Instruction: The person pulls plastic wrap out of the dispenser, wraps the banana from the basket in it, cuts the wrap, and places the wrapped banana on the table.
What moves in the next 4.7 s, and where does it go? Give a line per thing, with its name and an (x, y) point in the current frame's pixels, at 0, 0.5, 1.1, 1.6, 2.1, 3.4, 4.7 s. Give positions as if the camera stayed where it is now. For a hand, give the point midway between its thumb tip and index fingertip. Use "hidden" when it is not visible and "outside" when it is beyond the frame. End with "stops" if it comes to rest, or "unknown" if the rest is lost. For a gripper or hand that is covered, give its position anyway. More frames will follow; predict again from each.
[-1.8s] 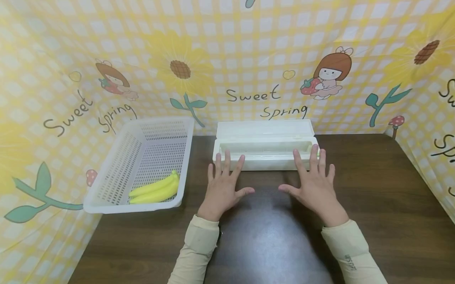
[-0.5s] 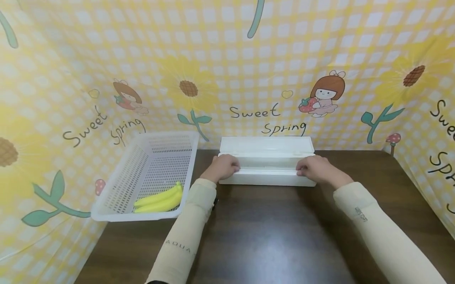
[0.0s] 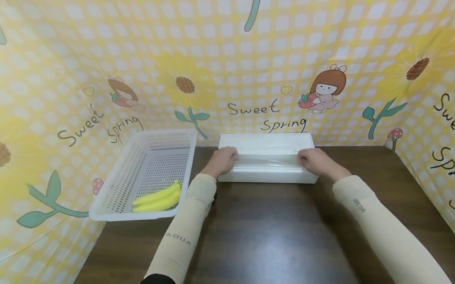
clear plastic wrap sheet: (267, 160) (267, 158) (266, 158) (266, 159) (266, 159) (267, 152) (267, 144)
left hand: (229, 158) (228, 155) (228, 154) (229, 157) (224, 157) (223, 148) (221, 131)
right hand: (290, 161) (289, 153) (288, 154) (289, 157) (291, 158) (292, 145) (298, 131)

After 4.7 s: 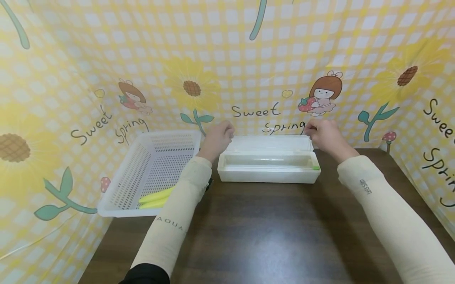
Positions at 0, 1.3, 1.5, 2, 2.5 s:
clear plastic wrap sheet: (269, 144) (269, 136) (269, 136) (270, 134) (271, 130)
left hand: (225, 132) (224, 118) (224, 117) (223, 113) (222, 107)
right hand: (298, 132) (301, 118) (301, 116) (302, 110) (304, 104)

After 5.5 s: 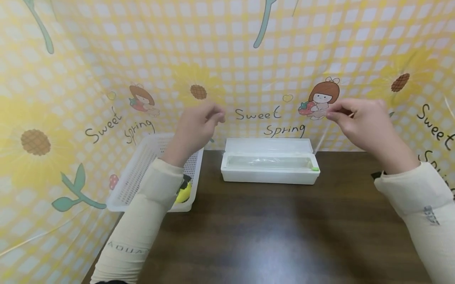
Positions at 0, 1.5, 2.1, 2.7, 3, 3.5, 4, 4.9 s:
clear plastic wrap sheet: hidden (265, 212) (269, 220) (268, 217) (267, 218) (266, 218) (267, 214) (270, 211)

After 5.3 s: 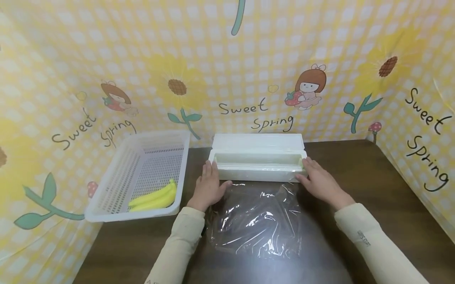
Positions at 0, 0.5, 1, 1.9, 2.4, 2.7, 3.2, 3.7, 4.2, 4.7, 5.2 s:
yellow banana bunch: (155, 198) (155, 198) (155, 198) (155, 198) (165, 194) (166, 194) (153, 201) (162, 194) (165, 180) (163, 175) (165, 162)
left hand: (215, 171) (214, 169) (215, 168) (148, 190) (158, 203) (157, 203) (160, 191) (161, 194) (162, 180) (160, 176) (161, 163)
right hand: (291, 166) (287, 157) (287, 156) (286, 152) stops

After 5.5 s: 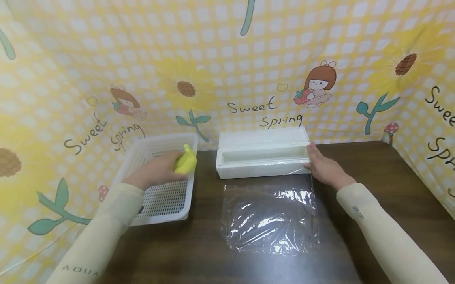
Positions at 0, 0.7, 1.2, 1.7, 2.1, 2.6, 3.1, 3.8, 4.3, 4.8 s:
yellow banana bunch: (183, 163) (244, 181) (255, 188) (255, 192) (256, 194) (256, 196) (256, 198) (266, 198) (275, 197) (277, 200)
left hand: (180, 166) (236, 184) (247, 191) (248, 195) (249, 197) (249, 200) (249, 201) (258, 201) (267, 199) (271, 203)

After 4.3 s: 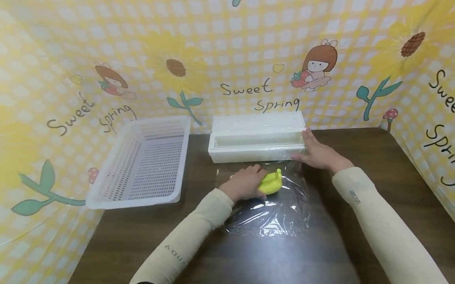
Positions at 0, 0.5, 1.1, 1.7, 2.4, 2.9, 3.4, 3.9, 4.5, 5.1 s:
yellow banana bunch: (267, 184) (269, 187) (269, 190) (267, 190) (264, 192) (259, 194) stops
clear plastic wrap sheet: (264, 199) (264, 199) (264, 199) (264, 199) (264, 199) (264, 199) (261, 197) (261, 197) (261, 193) (261, 183)
left hand: (259, 186) (263, 189) (263, 193) (261, 192) (257, 189) (223, 209) (211, 221) (209, 227) (208, 220) (215, 187)

